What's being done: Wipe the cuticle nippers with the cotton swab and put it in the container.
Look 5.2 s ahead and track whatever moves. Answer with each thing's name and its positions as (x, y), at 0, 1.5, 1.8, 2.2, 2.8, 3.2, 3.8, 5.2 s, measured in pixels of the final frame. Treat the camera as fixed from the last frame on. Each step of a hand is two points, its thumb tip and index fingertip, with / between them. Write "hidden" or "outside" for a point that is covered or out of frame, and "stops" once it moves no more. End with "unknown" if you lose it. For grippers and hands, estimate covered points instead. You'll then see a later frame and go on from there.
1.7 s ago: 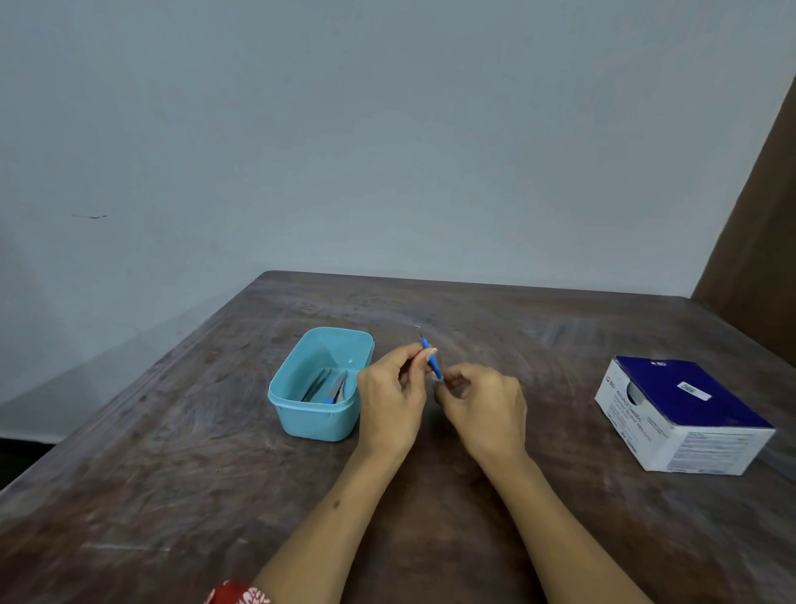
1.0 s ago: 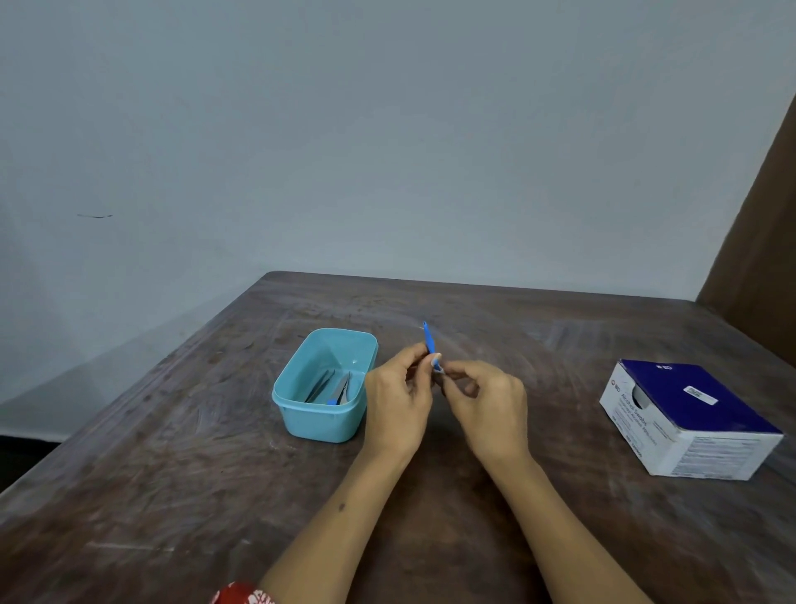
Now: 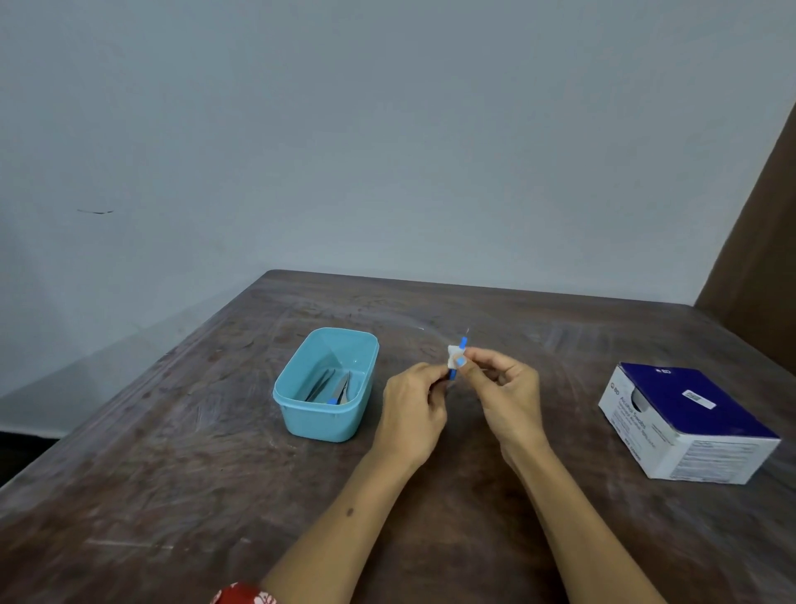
blue-handled cuticle tool: (456, 362) (459, 369) (462, 369) (451, 363) (460, 373) (460, 375) (461, 370) (471, 347)
white cotton swab pad: (455, 356) (477, 338) (491, 335) (470, 346) (470, 350) (478, 347) (486, 342) (467, 352)
right hand: (458, 356)/(460, 348) (474, 345)/(477, 341) (489, 340)/(493, 339) (465, 356)/(466, 346) (471, 348)/(476, 335) (474, 345)/(502, 326) (479, 343)/(530, 328) (464, 350)/(490, 328)

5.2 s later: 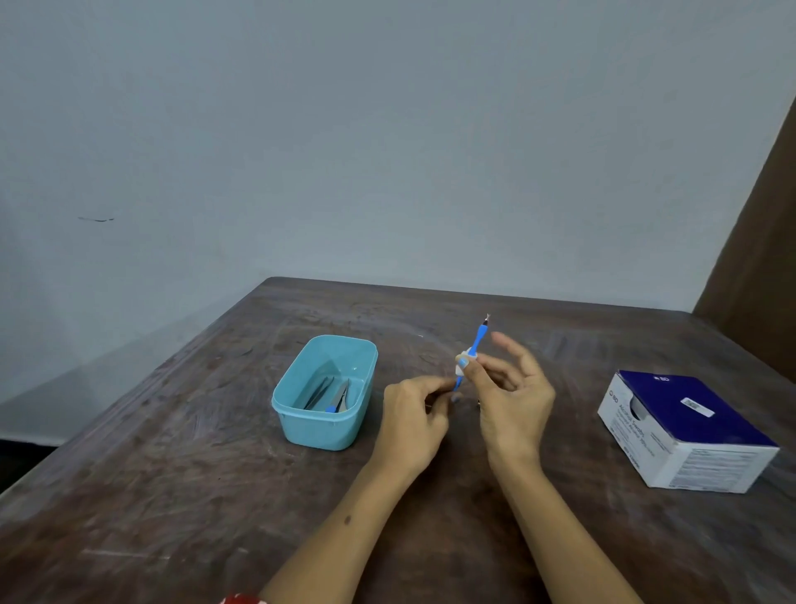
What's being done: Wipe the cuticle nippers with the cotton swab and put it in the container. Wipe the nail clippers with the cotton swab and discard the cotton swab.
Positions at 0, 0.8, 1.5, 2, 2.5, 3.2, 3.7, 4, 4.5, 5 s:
blue-handled cuticle tool: (470, 355) (462, 348) (439, 364) (390, 318) (346, 402) stops
white cotton swab pad: (465, 360) (451, 361) (455, 370) (458, 375) (504, 363) (525, 373) (498, 383) (499, 382) (470, 373) (478, 369)
metal nail clippers: (487, 407) (487, 407) (487, 407) (487, 407) (487, 407) (493, 409) (478, 403) (483, 387) (471, 374) (477, 381)
left hand: (452, 392)/(466, 379) (441, 388)/(455, 370) (442, 358)/(443, 344) (397, 312)/(396, 319) (341, 380)/(339, 374) (499, 411)/(474, 400) (458, 409)/(459, 393) (471, 396)/(476, 399) (462, 388)/(472, 380) (469, 394)/(478, 385)
right hand: (462, 358)/(489, 336) (447, 362)/(448, 363) (442, 385)/(442, 374) (460, 380)/(456, 371) (509, 365)/(504, 352) (527, 375)/(534, 371) (498, 383)/(504, 376) (492, 377)/(494, 376) (470, 376)/(478, 360) (474, 370)/(493, 354)

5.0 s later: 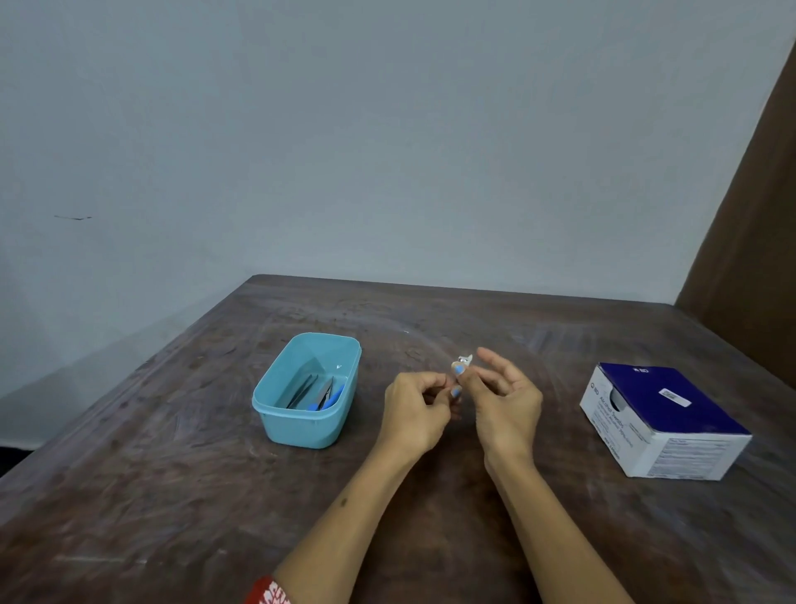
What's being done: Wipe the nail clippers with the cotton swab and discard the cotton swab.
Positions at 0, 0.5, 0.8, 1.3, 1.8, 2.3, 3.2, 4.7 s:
white cotton swab pad: (461, 364) (469, 357) (465, 359) (455, 365) (462, 357) (455, 363) hidden outside
metal nail clippers: (459, 376) (463, 379) (460, 377) (454, 369) (457, 370) (456, 364) (446, 366) outside
left hand: (453, 389)/(462, 380) (457, 391)/(468, 388) (451, 387)/(465, 381) (446, 381)/(456, 370) (450, 380)/(456, 370) (448, 376)/(456, 365) (438, 352)/(431, 336) outside
right hand: (457, 365)/(476, 349) (462, 359)/(465, 357) (459, 360)/(458, 362) (452, 363)/(446, 366) (455, 362)/(460, 363) (453, 362)/(450, 362) (449, 388)/(450, 383) outside

